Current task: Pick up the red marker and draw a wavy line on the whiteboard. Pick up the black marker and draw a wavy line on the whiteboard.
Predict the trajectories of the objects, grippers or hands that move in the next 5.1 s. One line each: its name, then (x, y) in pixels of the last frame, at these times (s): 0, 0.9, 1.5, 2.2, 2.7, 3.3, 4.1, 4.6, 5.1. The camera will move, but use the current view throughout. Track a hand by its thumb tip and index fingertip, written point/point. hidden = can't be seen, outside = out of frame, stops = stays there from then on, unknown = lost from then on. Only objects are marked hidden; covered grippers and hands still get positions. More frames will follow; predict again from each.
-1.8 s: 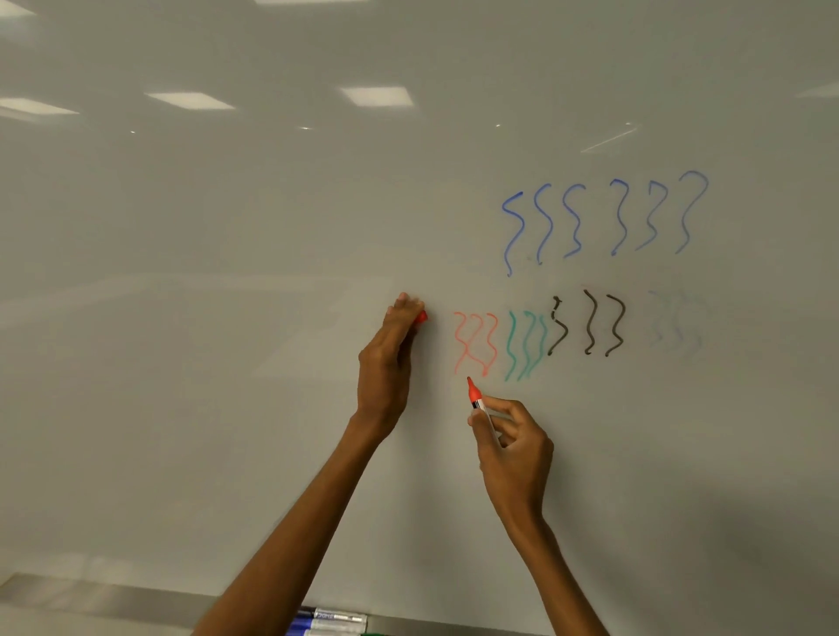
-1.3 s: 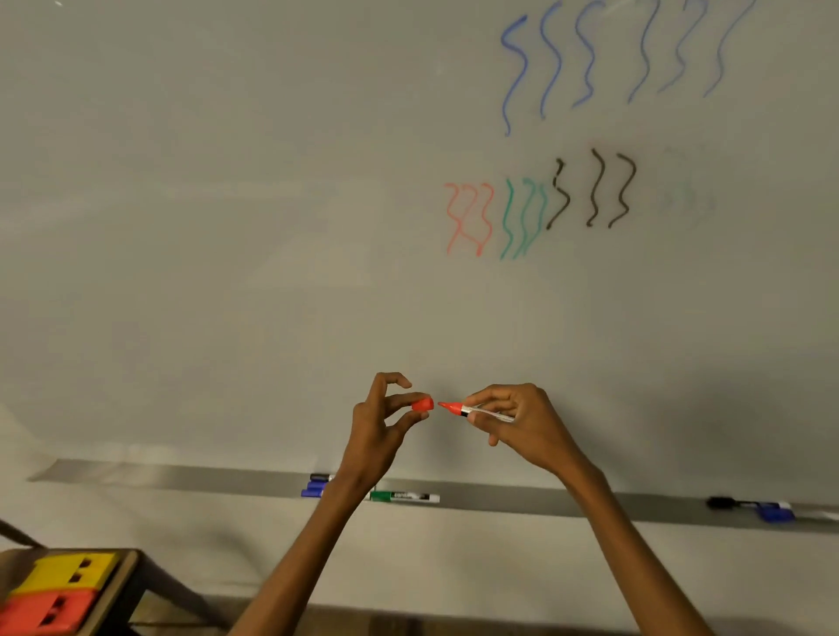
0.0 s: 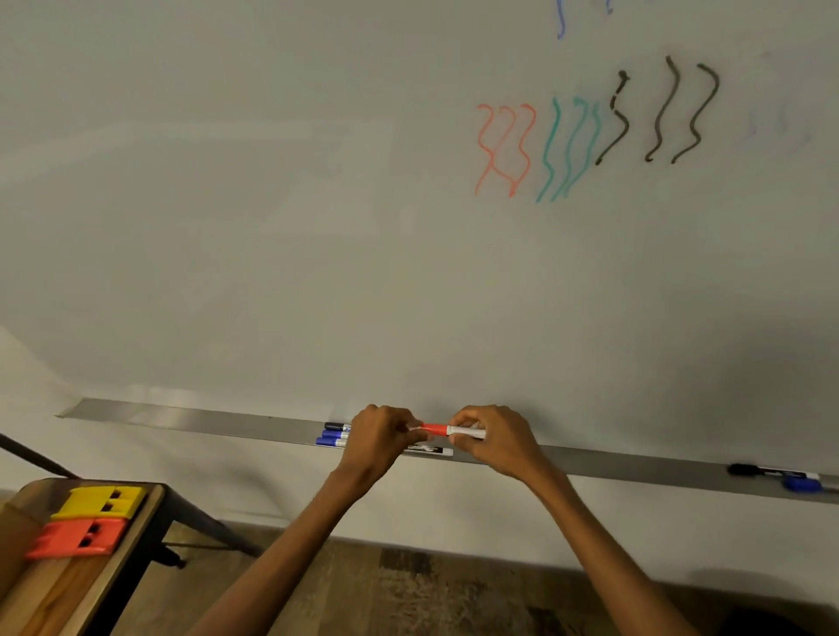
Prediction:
red marker: (458, 431) (413, 441) (413, 446) (421, 443) stops
red marker cap: (434, 429) (397, 437) stops
black marker: (779, 473) (779, 473) (779, 473) (779, 473) (779, 473) (789, 473) (759, 469) (762, 459) (768, 333)
black marker cap: (743, 469) (743, 469) (743, 469) (743, 469) (751, 471) (760, 473) (717, 460) (665, 426) (649, 330)
left hand: (429, 431)/(419, 430) (404, 461)/(377, 427) (410, 463)/(384, 428) (516, 442)/(512, 442) (692, 460)/(689, 459) (745, 488)/(754, 471) (717, 459)/(719, 458) (666, 428)/(665, 423) (678, 326)/(664, 338)
right hand: (452, 434)/(450, 428) (413, 465)/(414, 439) (412, 470)/(419, 442) (539, 443)/(542, 442) (732, 461)/(737, 458) (774, 492)/(772, 474) (740, 458)/(731, 458) (752, 442)/(740, 448) (772, 323)/(768, 320)

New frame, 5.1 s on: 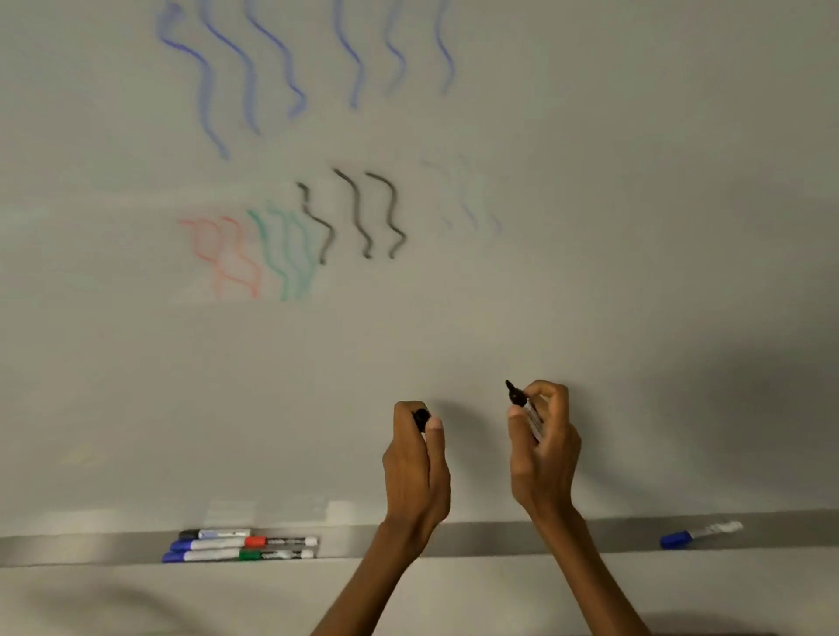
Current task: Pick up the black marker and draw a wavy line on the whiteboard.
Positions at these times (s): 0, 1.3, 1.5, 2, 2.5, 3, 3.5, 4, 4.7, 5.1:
black marker: (528, 410) (154, 204) (168, 211) (206, 278) (211, 252) (237, 246) (266, 297) (228, 321) (292, 404) (322, 434)
black marker cap: (421, 418) (147, 238) (150, 237) (149, 238) (148, 237) (147, 237) (146, 240) (144, 231) (223, 409) (262, 449)
left hand: (432, 418)/(435, 426) (135, 226)/(86, 179) (140, 228)/(88, 178) (139, 229)/(85, 180) (137, 228)/(83, 180) (138, 226)/(86, 181) (134, 233)/(85, 184) (132, 237)/(95, 195) (227, 420)/(238, 396) (263, 460)/(284, 431)
right hand: (517, 405)/(523, 399) (95, 165)/(106, 158) (132, 188)/(126, 164) (179, 263)/(166, 242) (195, 232)/(200, 238) (213, 234)/(221, 233) (250, 284)/(256, 293) (197, 304)/(219, 308) (296, 380)/(276, 398) (324, 412)/(302, 430)

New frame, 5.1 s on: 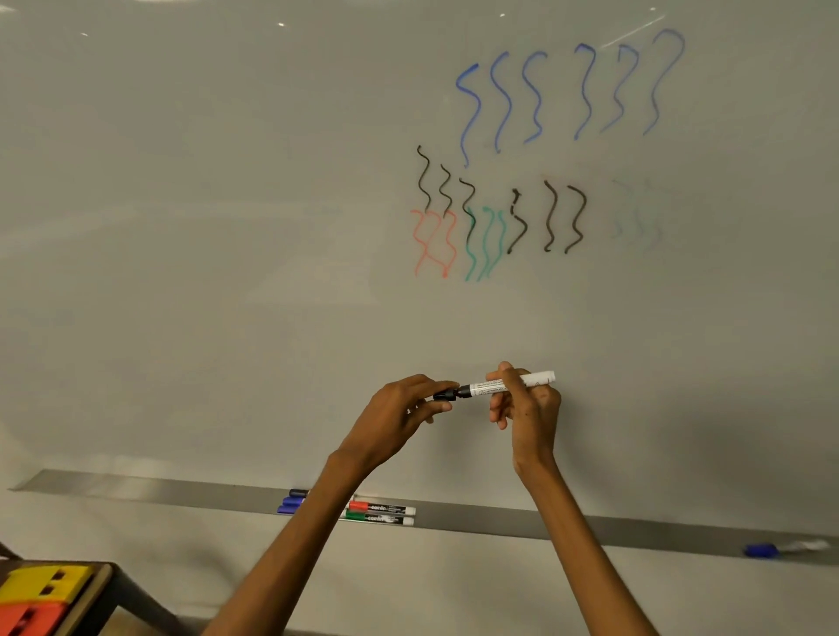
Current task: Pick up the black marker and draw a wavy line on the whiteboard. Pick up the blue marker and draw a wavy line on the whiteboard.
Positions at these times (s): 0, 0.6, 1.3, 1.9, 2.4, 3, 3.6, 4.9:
black marker: (503, 384) (502, 397) (413, 481) (397, 502) (394, 502) stops
black marker cap: (444, 395) (457, 402) (377, 480) (370, 495) (368, 498) (363, 499) stops
left hand: (450, 402)/(459, 384) (456, 406)/(453, 414) (377, 485)/(381, 471) (363, 497)/(369, 494) (360, 498)/(365, 493) (355, 509)/(361, 501) (393, 503)/(393, 497) (763, 549)/(765, 534)
right hand: (506, 367)/(488, 379) (497, 384)/(482, 392) (435, 480)/(431, 475) (409, 501)/(419, 498) (409, 502)/(413, 499) (412, 504)/(411, 502) (426, 497)/(435, 488) (783, 554)/(780, 532)

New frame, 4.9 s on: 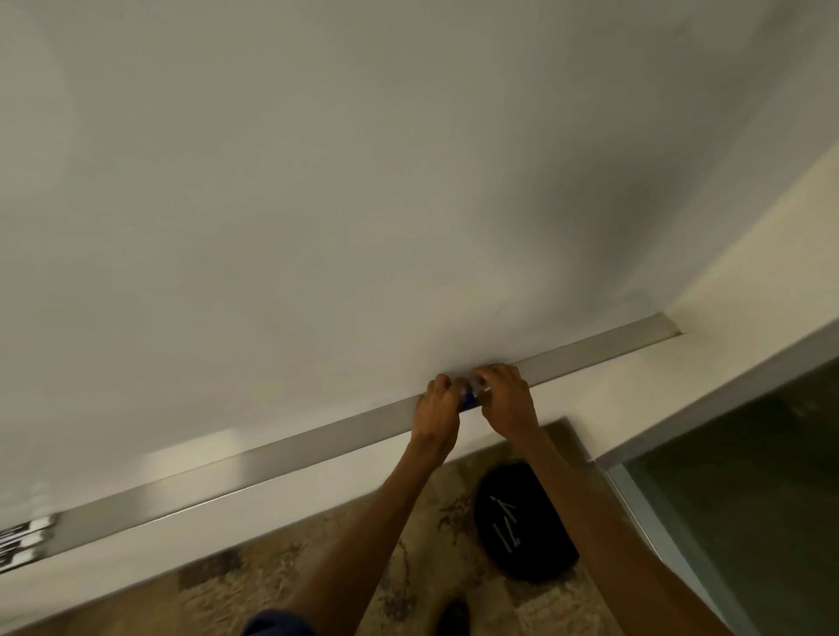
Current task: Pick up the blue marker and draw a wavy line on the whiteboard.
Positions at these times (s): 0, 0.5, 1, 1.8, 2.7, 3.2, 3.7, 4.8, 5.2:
blue marker: (486, 391) (482, 390) (456, 409) (196, 435) outside outside outside outside outside
blue marker cap: (467, 399) (455, 394) (427, 401) (26, 456) outside outside outside outside outside
left hand: (458, 405)/(462, 388) (450, 404)/(453, 391) (419, 406)/(425, 398) outside/(10, 452) outside outside outside outside outside
right hand: (478, 399)/(478, 377) (467, 395)/(469, 389) (427, 406)/(440, 403) (175, 441)/(179, 445) outside outside outside outside outside

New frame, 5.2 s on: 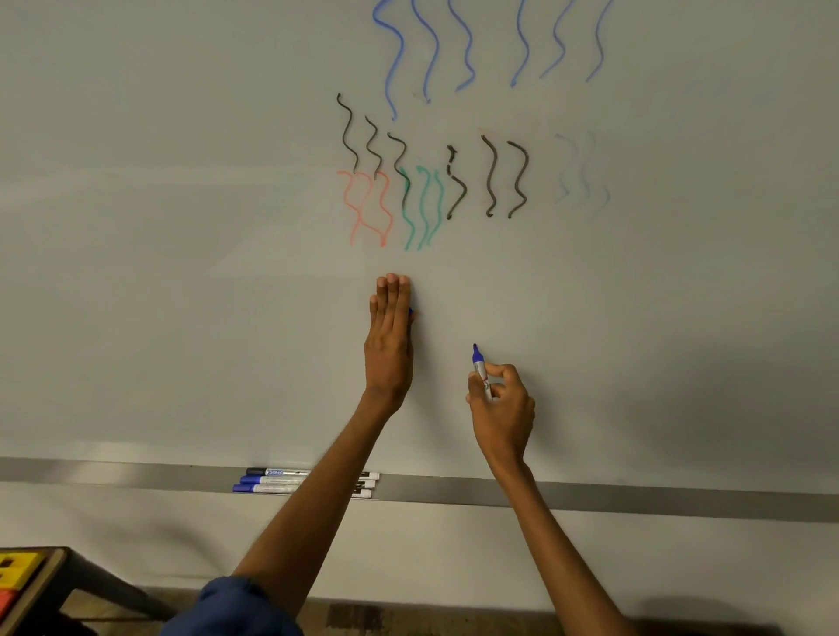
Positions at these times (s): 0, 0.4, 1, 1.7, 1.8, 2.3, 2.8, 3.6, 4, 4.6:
blue marker: (482, 374) (478, 375) (497, 449) (557, 487) (571, 488) (657, 501) (749, 503) outside outside outside
blue marker cap: (410, 312) (403, 364) (443, 440) (521, 479) (534, 481) (617, 489) (708, 491) (811, 580) (835, 622) hidden
left hand: (404, 315)/(395, 280) (418, 365)/(404, 332) (445, 456)/(448, 426) (525, 487)/(534, 456) (535, 490)/(547, 457) (614, 503)/(633, 477) (704, 502)/(729, 477) (823, 586)/(807, 589) outside/(838, 621) outside
right hand: (474, 373)/(483, 370) (473, 371)/(475, 362) (490, 451)/(485, 438) (543, 485)/(540, 473) (556, 488)/(553, 476) (647, 499)/(640, 483) (738, 497)/(729, 497) outside outside outside

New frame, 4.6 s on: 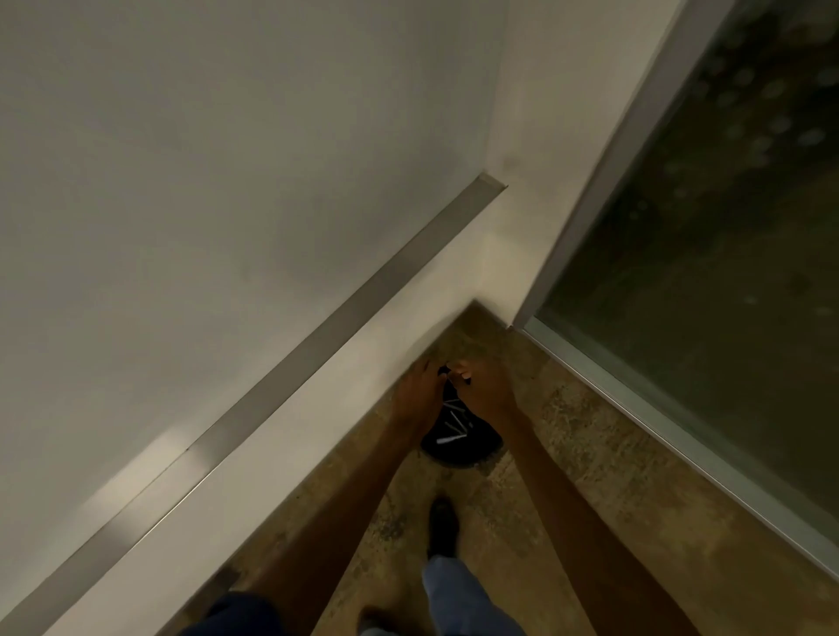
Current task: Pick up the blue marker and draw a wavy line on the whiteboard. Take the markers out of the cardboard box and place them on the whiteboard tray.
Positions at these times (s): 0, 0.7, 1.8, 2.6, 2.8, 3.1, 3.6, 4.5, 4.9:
left hand: (441, 380)/(446, 369) (299, 447)/(296, 431) outside unknown
right hand: (453, 372)/(452, 372) (326, 431)/(332, 417) outside unknown

